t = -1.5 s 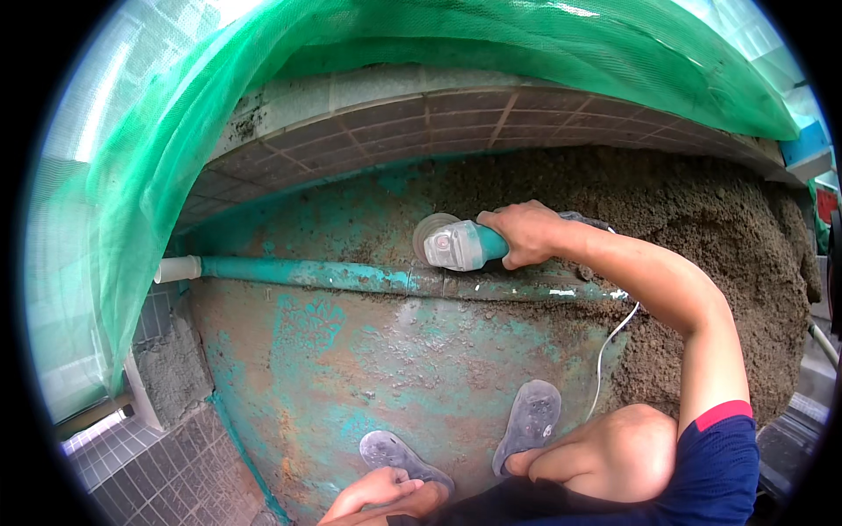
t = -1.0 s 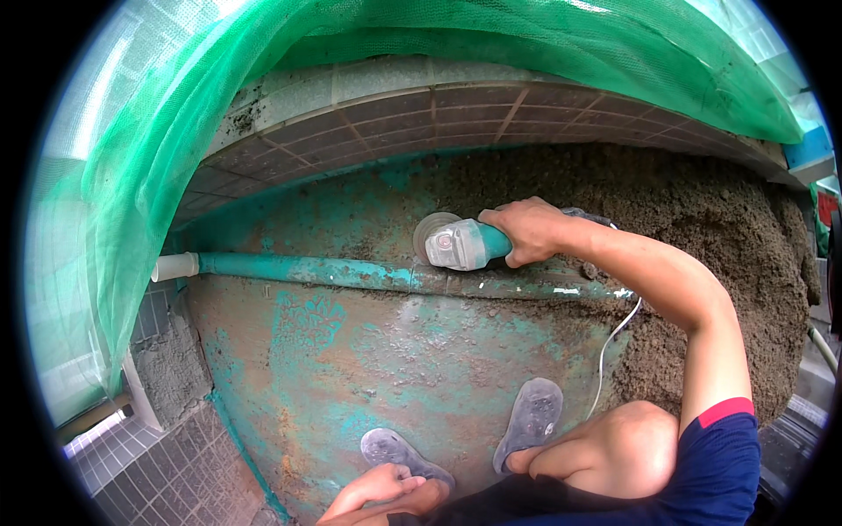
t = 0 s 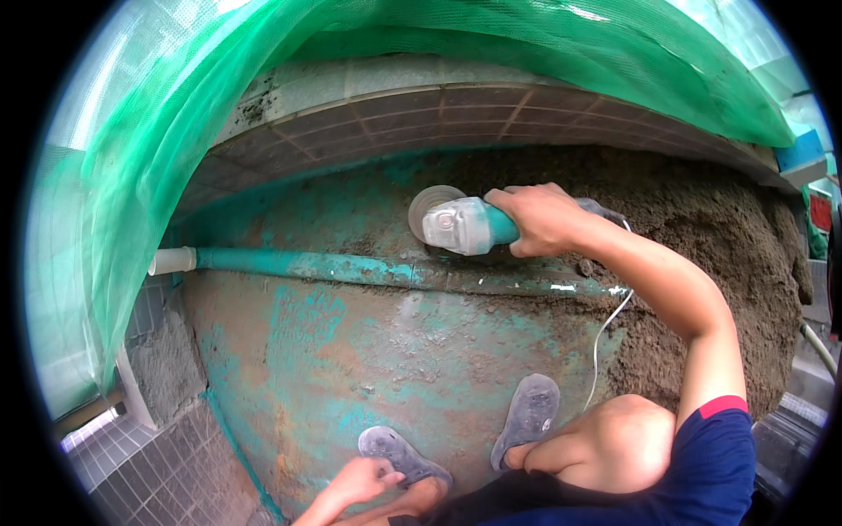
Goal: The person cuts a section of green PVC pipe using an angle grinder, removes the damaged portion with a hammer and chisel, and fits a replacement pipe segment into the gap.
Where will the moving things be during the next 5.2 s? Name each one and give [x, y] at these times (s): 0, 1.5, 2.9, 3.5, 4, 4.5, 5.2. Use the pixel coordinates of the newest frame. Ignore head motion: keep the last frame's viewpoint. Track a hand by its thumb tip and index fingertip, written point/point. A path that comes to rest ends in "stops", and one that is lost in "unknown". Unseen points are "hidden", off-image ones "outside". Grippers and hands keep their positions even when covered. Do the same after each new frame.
teal angle grinder: [501, 224] [532, 271] [480, 305] [569, 283] [560, 286] stops
curved dirty green pipe cutout: hidden hidden [433, 278] [429, 270] [428, 275] [430, 271] [443, 298]
left hand: [402, 477]/[386, 478] [546, 343]/[528, 327] [507, 362]/[505, 357] [435, 288]/[434, 259] [436, 292]/[438, 261] [436, 286]/[431, 257] [448, 316]/[437, 310]
right hand: [520, 244]/[502, 210] [538, 281]/[514, 275] [486, 290]/[456, 308] [574, 286]/[543, 286] [562, 290]/[535, 291] stops

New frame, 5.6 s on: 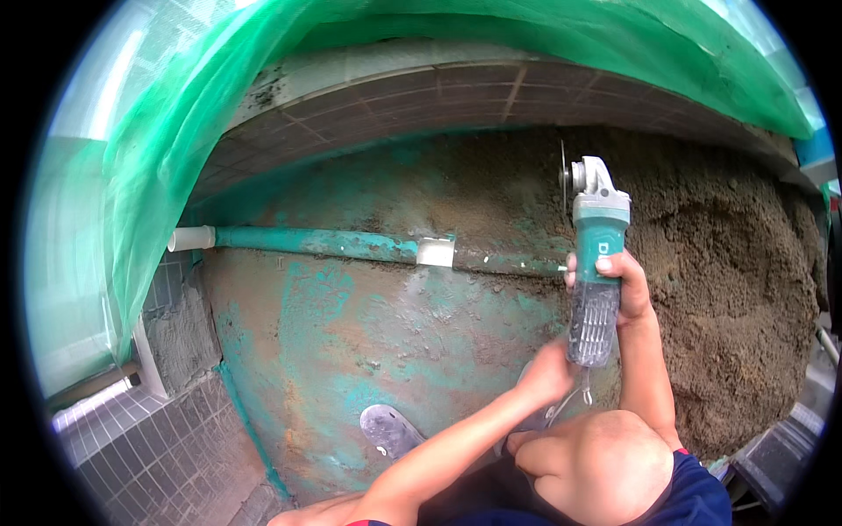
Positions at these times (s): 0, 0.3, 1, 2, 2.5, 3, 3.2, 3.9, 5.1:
teal angle grinder: [599, 252] [564, 269] [448, 318] [439, 301] [436, 297] [434, 291] [436, 283] [434, 283] [429, 285]
curved dirty green pipe cutout: [503, 298] [541, 315] [616, 349] stops
left hand: [569, 352]/[568, 342] [530, 336]/[527, 341] [475, 403]/[453, 379] [459, 383]/[441, 362] [455, 376]/[438, 359] [448, 368]/[407, 347] [457, 366]/[410, 348] [448, 360]/[395, 339] [451, 349]/[391, 326]
right hand: [601, 262]/[578, 246] [566, 286]/[541, 263] [450, 329]/[422, 331] [434, 308]/[410, 317] [431, 300]/[408, 314] [425, 286]/[410, 300] [426, 282]/[408, 298] [427, 280]/[413, 296] [424, 275]/[408, 293]

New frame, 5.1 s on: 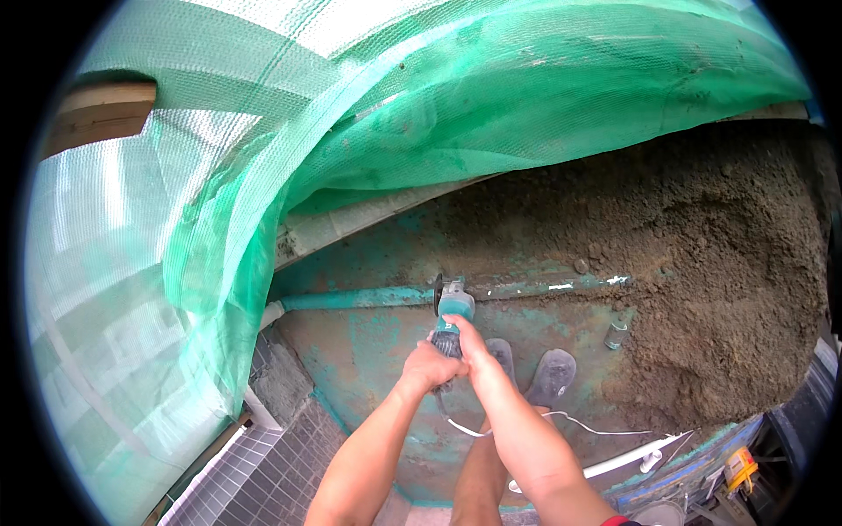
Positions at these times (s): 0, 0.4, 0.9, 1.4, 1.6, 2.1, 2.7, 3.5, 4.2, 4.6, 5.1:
teal angle grinder: [450, 322] [451, 370] [456, 333] [455, 323] [454, 319] [455, 320] [455, 321] [457, 322] [455, 319] [454, 319] [455, 356]
left hand: [467, 372]/[429, 355] [470, 423]/[423, 403] [475, 389]/[429, 371] [473, 377]/[428, 360] [472, 373]/[426, 356] [471, 373]/[425, 354] [474, 371]/[427, 354] [475, 369]/[430, 355] [467, 370]/[439, 349] [462, 369]/[446, 360] [475, 412]/[430, 394]
right hand: [446, 315]/[438, 327] [447, 368]/[440, 375] [450, 334]/[442, 344] [449, 323]/[442, 333] [448, 319]/[441, 330] [450, 318]/[441, 331] [450, 316]/[443, 327] [453, 316]/[446, 328] [450, 309]/[439, 327] [449, 311]/[439, 329] [451, 351]/[446, 358]

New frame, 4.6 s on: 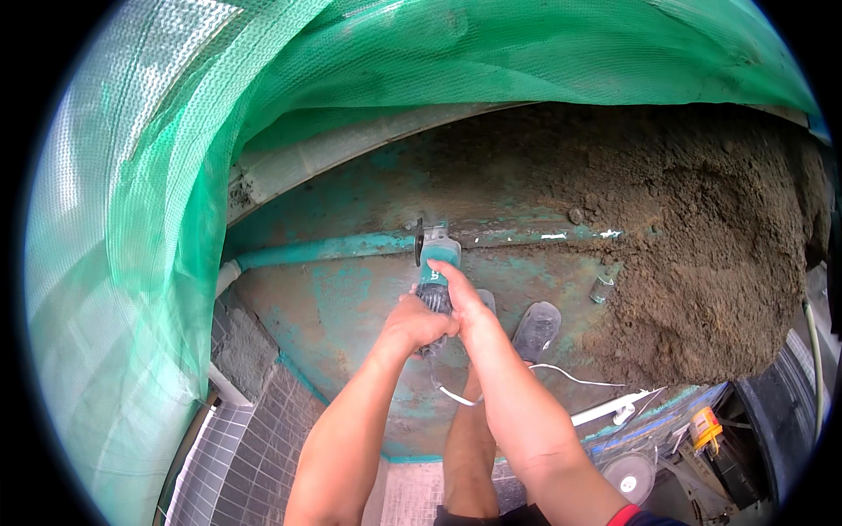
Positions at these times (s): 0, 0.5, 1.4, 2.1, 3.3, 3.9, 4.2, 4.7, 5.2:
teal angle grinder: [437, 270] [442, 313] [439, 364] [411, 304] [418, 282] [418, 276] [418, 273] [420, 270] [420, 266]
left hand: [450, 327]/[429, 317] [470, 377]/[416, 358] [415, 406]/[418, 393] [425, 313]/[419, 307] [432, 295]/[418, 292] [433, 289]/[418, 292] [436, 287]/[419, 284] [436, 280]/[421, 284] [438, 277]/[426, 283]
right hand: [431, 260]/[419, 281] [437, 307]/[429, 315] [419, 381]/[437, 367] [382, 360]/[392, 350] [391, 331]/[401, 324] [393, 330]/[398, 324] [394, 328]/[400, 325] [393, 318]/[399, 320] [392, 314]/[399, 313]

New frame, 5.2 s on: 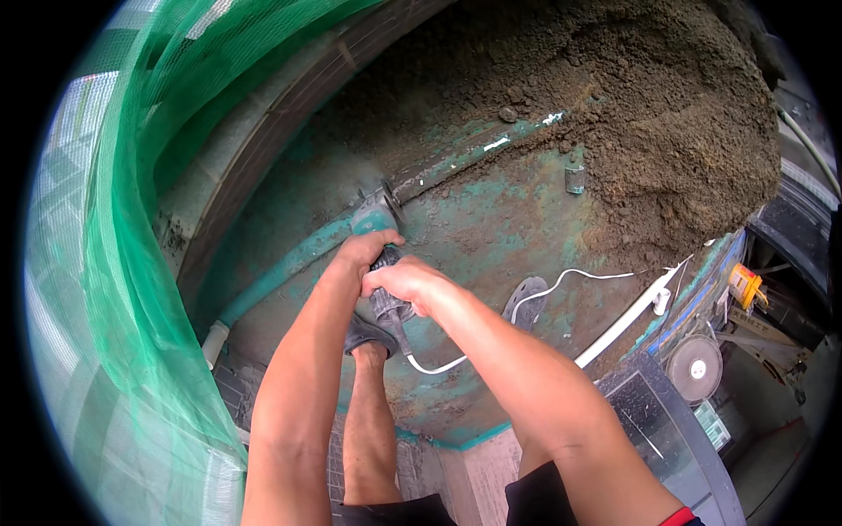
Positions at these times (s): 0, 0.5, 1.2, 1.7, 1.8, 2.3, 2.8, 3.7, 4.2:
teal angle grinder: [376, 234] [393, 300] [374, 253] [380, 241] [379, 240] [380, 233] [395, 305] [647, 334] [619, 358]
left hand: [402, 238]/[395, 251] [416, 303]/[406, 314] [400, 263]/[385, 275] [404, 247]/[388, 259] [404, 244]/[389, 258] [403, 236]/[393, 252] [418, 310]/[400, 315] [639, 398]/[616, 353] [584, 457]/[589, 414]
right hand: [365, 290]/[375, 289] [388, 363]/[395, 354] [365, 316]/[372, 313] [372, 300]/[380, 301] [375, 301]/[382, 300] [376, 291]/[387, 290] [394, 373]/[400, 367] [638, 381]/[628, 348] [613, 408]/[588, 380]

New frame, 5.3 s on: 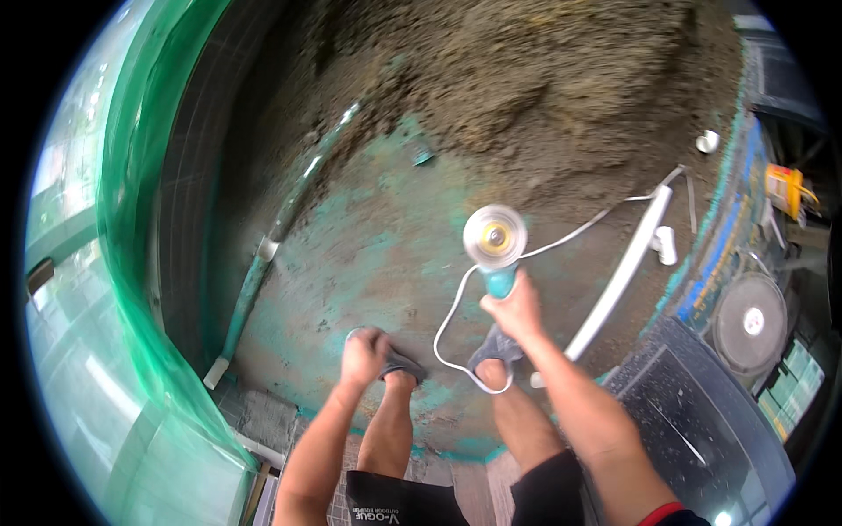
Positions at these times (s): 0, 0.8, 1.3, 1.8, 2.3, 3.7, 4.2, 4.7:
teal angle grinder: [499, 280] [471, 216] [478, 212] [469, 221] stops
curved white pipe piece: [268, 249] [274, 239] [347, 292] [425, 305] stops
left hand: [387, 340]/[383, 340] [273, 235]/[268, 233] [336, 289]/[333, 287] [380, 298]/[373, 298] [327, 282]/[321, 270] [212, 363]/[211, 370] stops
right hand: [487, 295]/[508, 278] [474, 226]/[495, 207] [484, 216]/[507, 194] [501, 258]/[528, 232] [573, 308]/[580, 290] [555, 313]/[562, 304] [538, 283]/[545, 274] [538, 274]/[545, 266]

